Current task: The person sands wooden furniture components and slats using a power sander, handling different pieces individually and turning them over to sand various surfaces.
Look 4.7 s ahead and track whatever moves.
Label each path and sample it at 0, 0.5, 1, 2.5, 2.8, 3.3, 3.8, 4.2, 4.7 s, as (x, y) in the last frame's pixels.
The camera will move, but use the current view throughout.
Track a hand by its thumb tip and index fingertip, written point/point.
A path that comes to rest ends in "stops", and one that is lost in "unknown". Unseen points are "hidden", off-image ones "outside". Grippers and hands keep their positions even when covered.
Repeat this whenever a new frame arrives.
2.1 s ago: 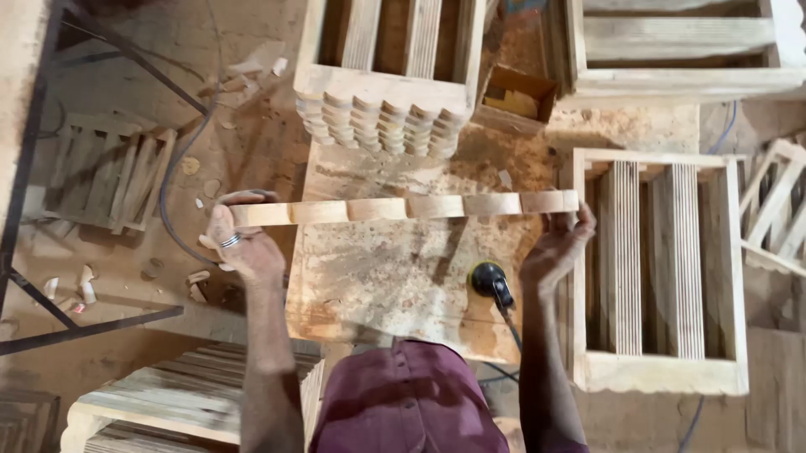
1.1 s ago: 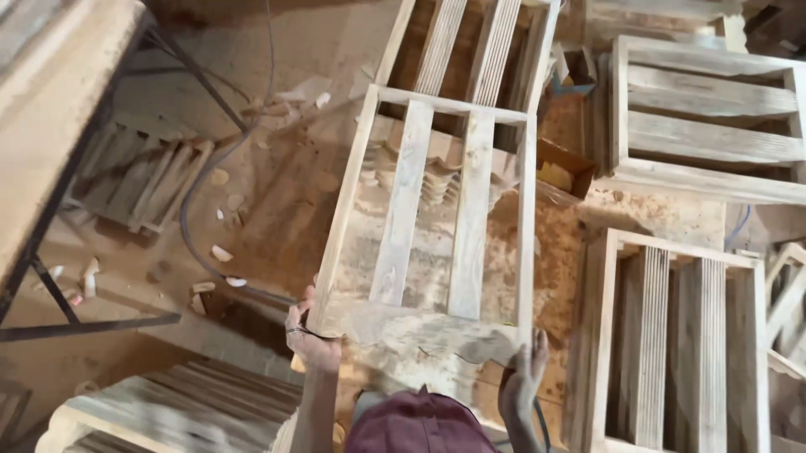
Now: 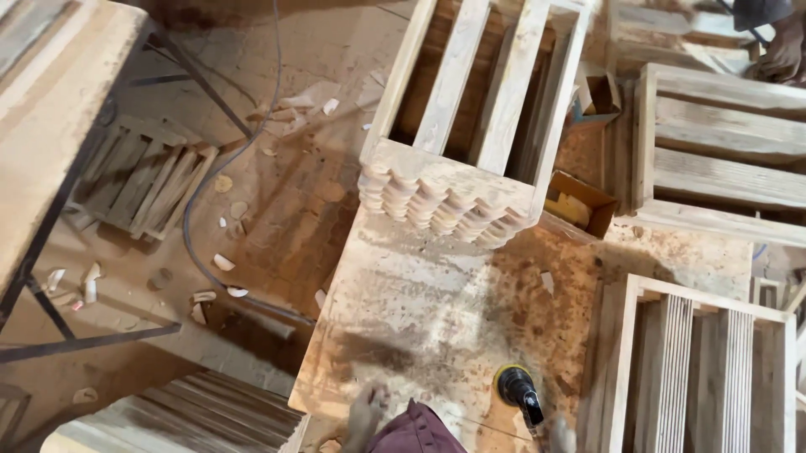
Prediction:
black and yellow power sander: (518, 389) (457, 378) (380, 446) outside outside outside (374, 451) (427, 394) (457, 406)
worn sanding disc: hidden hidden outside outside (397, 426) hidden hidden hidden hidden
left hand: (384, 382)/(389, 385) (407, 372)/(402, 360) outside/(360, 428) outside/(345, 445) outside/(351, 448) outside outside/(335, 433) (430, 404)/(388, 389) (419, 422)/(418, 404)
right hand: (540, 399)/(537, 420) (454, 391)/(450, 411) outside/(428, 443) outside (418, 410)/(416, 408) (555, 339)/(553, 340) (377, 405)/(373, 396) (432, 444)/(424, 443) (438, 426)/(448, 422)

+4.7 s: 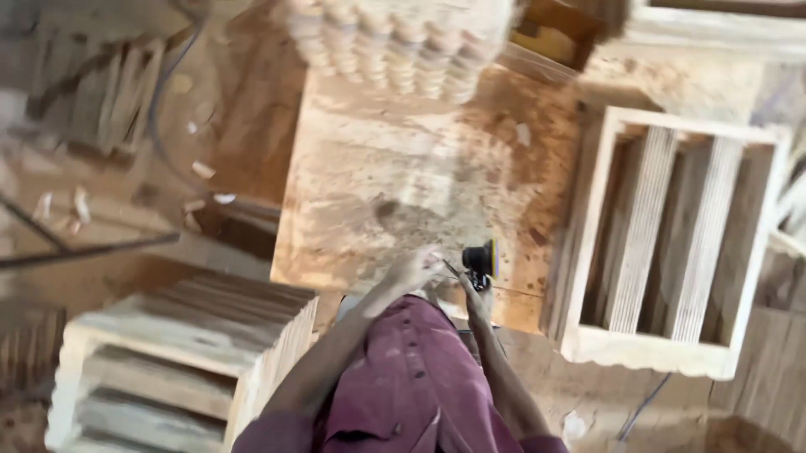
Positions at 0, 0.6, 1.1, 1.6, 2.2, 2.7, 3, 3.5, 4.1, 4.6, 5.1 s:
black and yellow power sander: (480, 260) (513, 280) stops
yellow P80 sanding disc: hidden hidden hidden (670, 77) (470, 252) (450, 257) (451, 258) (461, 239) (448, 219) (402, 216) (435, 252)
left hand: (442, 266)/(442, 251) (399, 280)/(391, 270) unknown
right hand: (460, 271)/(471, 270) (638, 160)/(640, 158) (642, 94)/(655, 93) (689, 84)/(685, 79) (493, 228)/(494, 218) (459, 249)/(456, 236) (461, 249)/(458, 236) (466, 250)/(468, 233) (458, 237)/(454, 230) (435, 235)/(438, 229) (445, 252)/(448, 257)

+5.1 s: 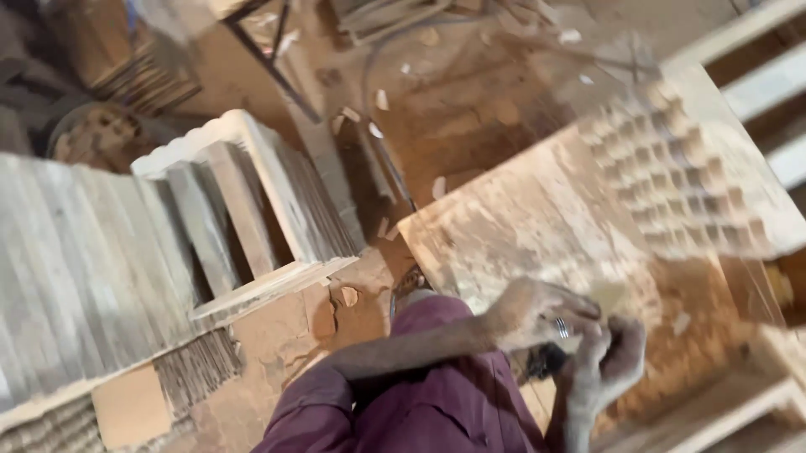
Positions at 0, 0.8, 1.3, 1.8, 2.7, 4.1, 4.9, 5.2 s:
black and yellow power sander: (542, 361) (542, 361) hidden hidden (577, 338) (626, 345) (616, 342) (618, 346)
yellow P80 sanding disc: (592, 315) (559, 308) (581, 360) (570, 327) (542, 242) (669, 308) (669, 315) (669, 316)
white backing paper: (598, 334) (618, 333) (627, 245) (634, 168) stops
left hand: (583, 333)/(596, 311) (521, 292)/(519, 300) (586, 368)/(587, 373) unknown
right hand: (601, 323)/(596, 327) (575, 293)/(581, 287) (553, 253)/(563, 236) (557, 279)/(568, 271) (569, 324)/(566, 330) (667, 428)/(612, 396) (665, 423)/(607, 385) (663, 426)/(611, 386)

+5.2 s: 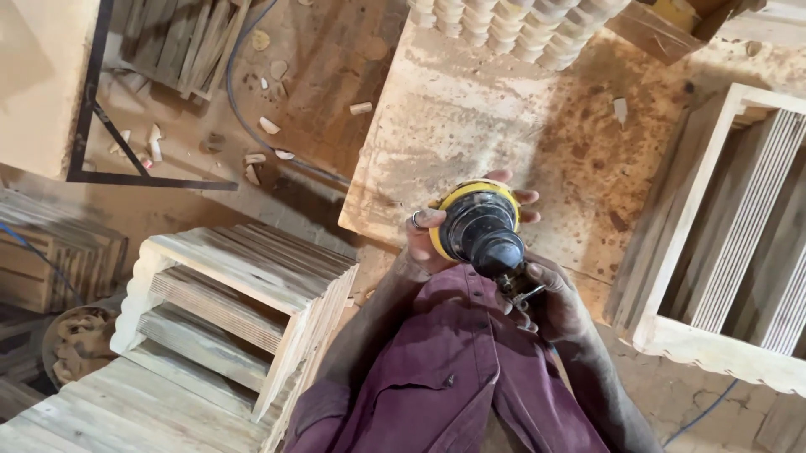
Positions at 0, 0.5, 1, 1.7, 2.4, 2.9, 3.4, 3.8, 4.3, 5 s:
black and yellow power sander: (482, 230) (491, 233) (467, 256) (466, 303) (432, 331) (442, 278) (530, 220) (555, 193) (590, 117) (584, 134)
yellow P80 sanding disc: (469, 189) (488, 193) hidden hidden hidden hidden hidden hidden hidden hidden
wooden frame with grooved slats: (749, 239) (749, 239) outside (629, 259) (492, 220) (480, 178) (465, 153) stops
left hand: (438, 215)/(509, 172) (453, 204)/(512, 178) (446, 235)/(477, 235) (458, 283)/(482, 265) (415, 314)/(440, 296) (425, 256)/(453, 257) (527, 201)/(523, 197) (492, 108)/(484, 79) (492, 113)/(481, 87) (488, 110)/(481, 87)
right hand: (537, 263)/(499, 263) (536, 271)/(510, 263) (654, 244)/(669, 252) (534, 270)/(543, 263) (472, 305)/(473, 288) (482, 260)/(487, 254) (526, 241)/(544, 221) (548, 196)/(567, 190) (591, 116)/(599, 109) (580, 135)/(585, 130)

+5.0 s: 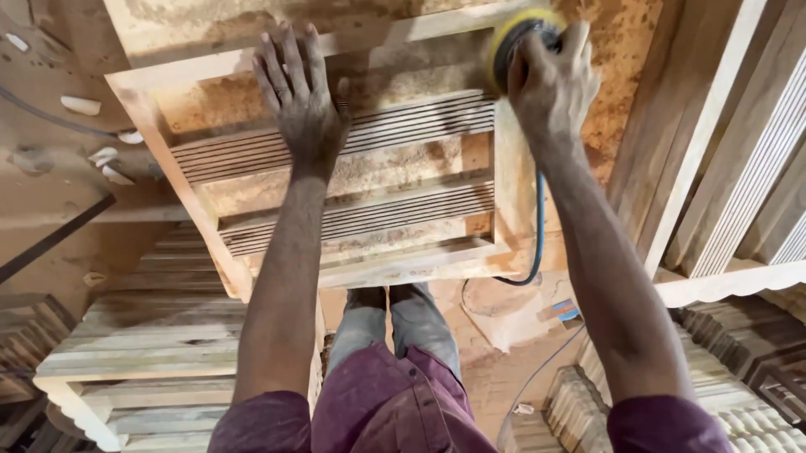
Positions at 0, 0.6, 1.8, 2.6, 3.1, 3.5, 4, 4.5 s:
black and yellow power sander: (526, 53) (510, 163) (519, 112) (534, 212) (567, 210) (516, 196) (475, 13) (294, 58)
wooden frame with grooved slats: (340, 164) (340, 164) (340, 164) (340, 164) (379, 156) (351, 152) (334, 187) (367, 178)
left hand: (344, 69)/(307, 27) (340, 71)/(299, 32) (350, 53)/(319, 17) (333, 50)/(295, 7) (340, 61)/(310, 16) (347, 65)/(314, 22) (350, 95)/(307, 58) (223, 224)/(242, 223)
right hand: (521, 56)/(526, 46) (502, 170)/(503, 160) (524, 134)/(526, 127) (527, 212)/(528, 207) (552, 228)/(557, 223) (508, 210)/(511, 208) outside (287, 53)/(287, 40)

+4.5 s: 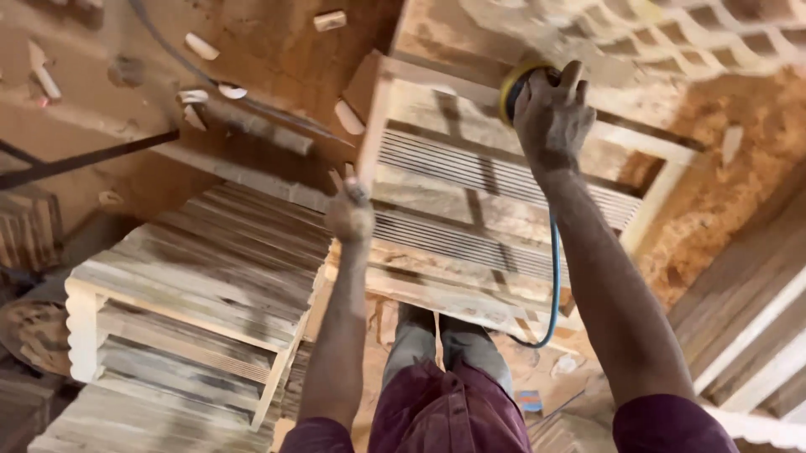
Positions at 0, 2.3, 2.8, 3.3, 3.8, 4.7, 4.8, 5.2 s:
black and yellow power sander: (529, 96) (396, 71) (362, 155) (351, 237) (348, 218) (452, 265) (479, 265) (557, 296)
wooden frame with grooved slats: (504, 208) (488, 195) stops
left hand: (355, 184)/(356, 191) (366, 187)/(323, 171) (393, 258)/(340, 271) (401, 265)/(364, 264) (397, 275)/(370, 270) (323, 230)/(279, 199) stops
right hand: (526, 90)/(534, 81) (405, 72)/(391, 50) (351, 163)/(349, 151) (349, 251)/(342, 241) (350, 221)/(339, 214) (448, 268)/(450, 269) (474, 268)/(477, 267) (564, 291)/(575, 288)

